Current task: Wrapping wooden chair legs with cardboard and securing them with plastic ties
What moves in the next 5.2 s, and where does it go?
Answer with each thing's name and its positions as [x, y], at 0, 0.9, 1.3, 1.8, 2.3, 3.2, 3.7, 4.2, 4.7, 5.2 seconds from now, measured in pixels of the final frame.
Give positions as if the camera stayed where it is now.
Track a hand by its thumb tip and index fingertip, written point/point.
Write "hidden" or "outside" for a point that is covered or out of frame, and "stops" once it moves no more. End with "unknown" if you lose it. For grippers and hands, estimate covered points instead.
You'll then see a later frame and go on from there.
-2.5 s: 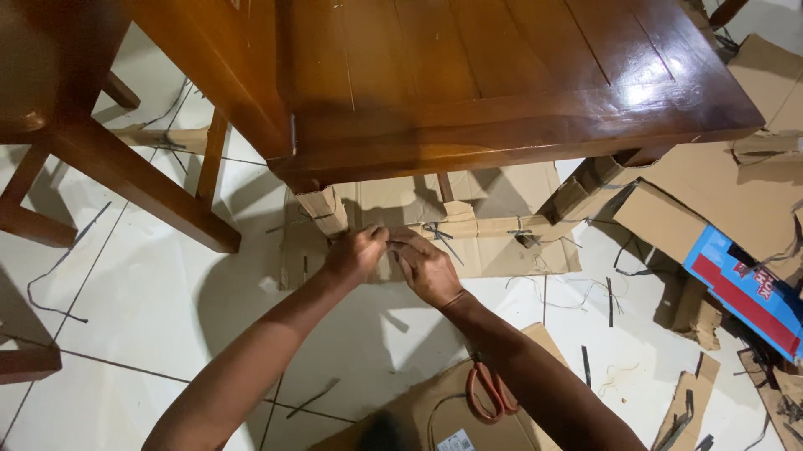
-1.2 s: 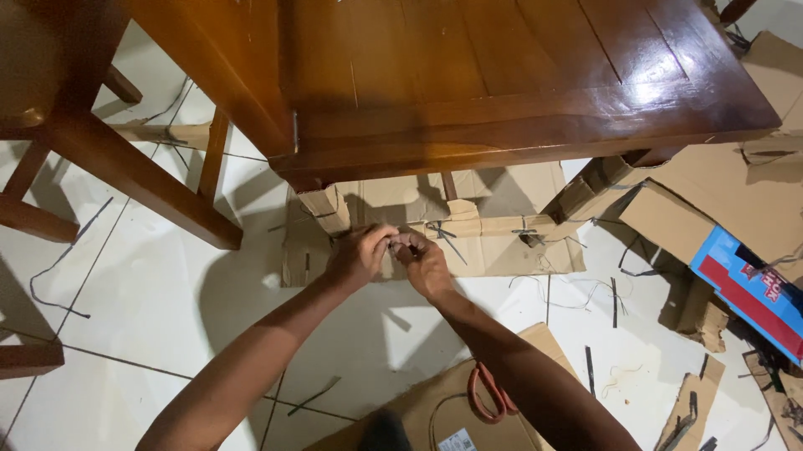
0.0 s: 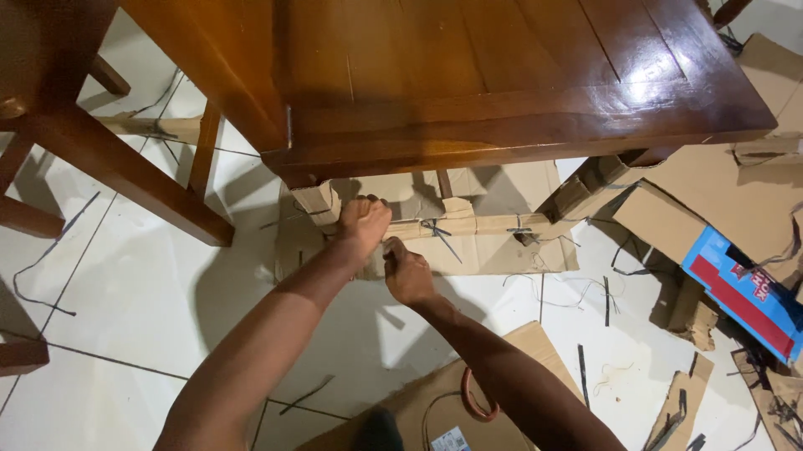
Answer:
left hand: [367, 216]/[370, 228] [379, 201]/[384, 212] [383, 215]/[383, 219] [383, 220]/[385, 222] [381, 230]/[378, 228] [380, 231]/[384, 224] [378, 233]/[386, 221] [376, 233]/[384, 218] [373, 242]/[382, 216] [373, 246]/[376, 209]
right hand: [390, 261]/[388, 258] [383, 263]/[389, 262] [386, 263]/[390, 262] [377, 266]/[398, 262] [384, 269]/[396, 259] [400, 261]/[392, 261] [393, 261]/[381, 243] [391, 245]/[388, 247] [387, 235]/[387, 241] [387, 231]/[388, 233]

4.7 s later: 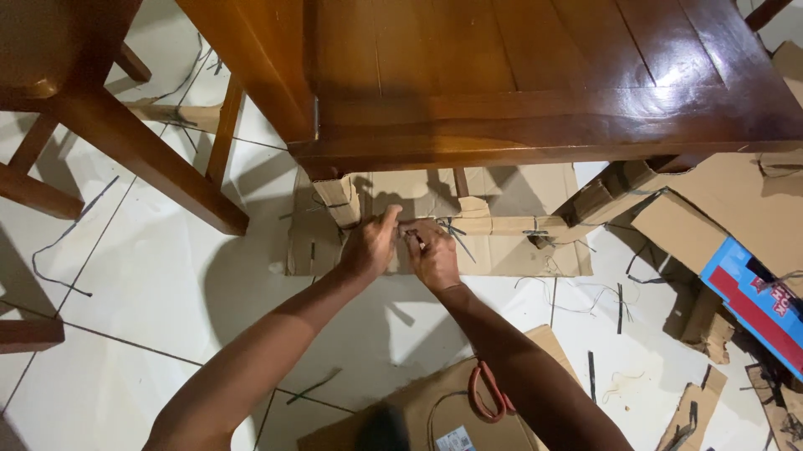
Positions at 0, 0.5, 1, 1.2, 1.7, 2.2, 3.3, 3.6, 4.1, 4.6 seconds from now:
left hand: [387, 236]/[398, 211] [387, 240]/[393, 203] [389, 235]/[393, 206] [389, 229]/[391, 225] [388, 235]/[385, 234] [389, 234]/[389, 235] [399, 210]/[398, 220] [407, 206]/[403, 225] [394, 204]/[390, 223] [398, 209]/[400, 218]
right hand: [403, 230]/[402, 236] [402, 226]/[403, 228] [401, 232]/[404, 235] [394, 235]/[400, 233] [399, 232]/[403, 226] [398, 230]/[401, 226] [401, 256]/[409, 268] [401, 260]/[402, 263] [397, 259]/[403, 255] [402, 250]/[398, 248]

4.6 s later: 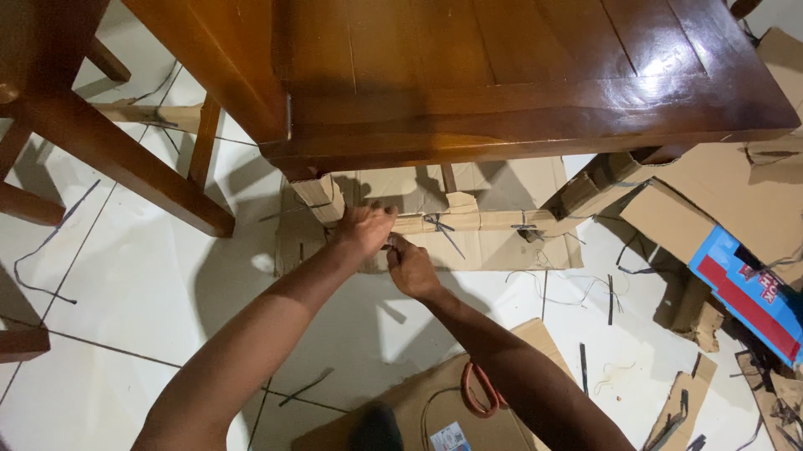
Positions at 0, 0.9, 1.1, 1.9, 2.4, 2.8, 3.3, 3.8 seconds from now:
varnished wooden chair with cardboard-wrapped legs: [463, 95] [463, 95] [463, 95] [456, 87] [455, 89] [454, 86] [454, 100] [405, 101]
flat creased cardboard sheet: [432, 222] [432, 222] [432, 222] [432, 222] [432, 222] [432, 222] [434, 230] [414, 235]
left hand: [385, 206]/[387, 215] [388, 231]/[382, 219] [390, 226]/[382, 223] [350, 232]/[329, 223] [347, 232]/[327, 226] [344, 232]/[332, 230] [346, 226]/[338, 231] [300, 175]/[291, 185]
right hand: [391, 247]/[386, 245] [455, 269]/[453, 263] [514, 255]/[514, 249] [586, 202]/[615, 164] [584, 202]/[593, 170] [584, 203]/[593, 170] [589, 238]/[609, 203] [528, 269]/[535, 256]

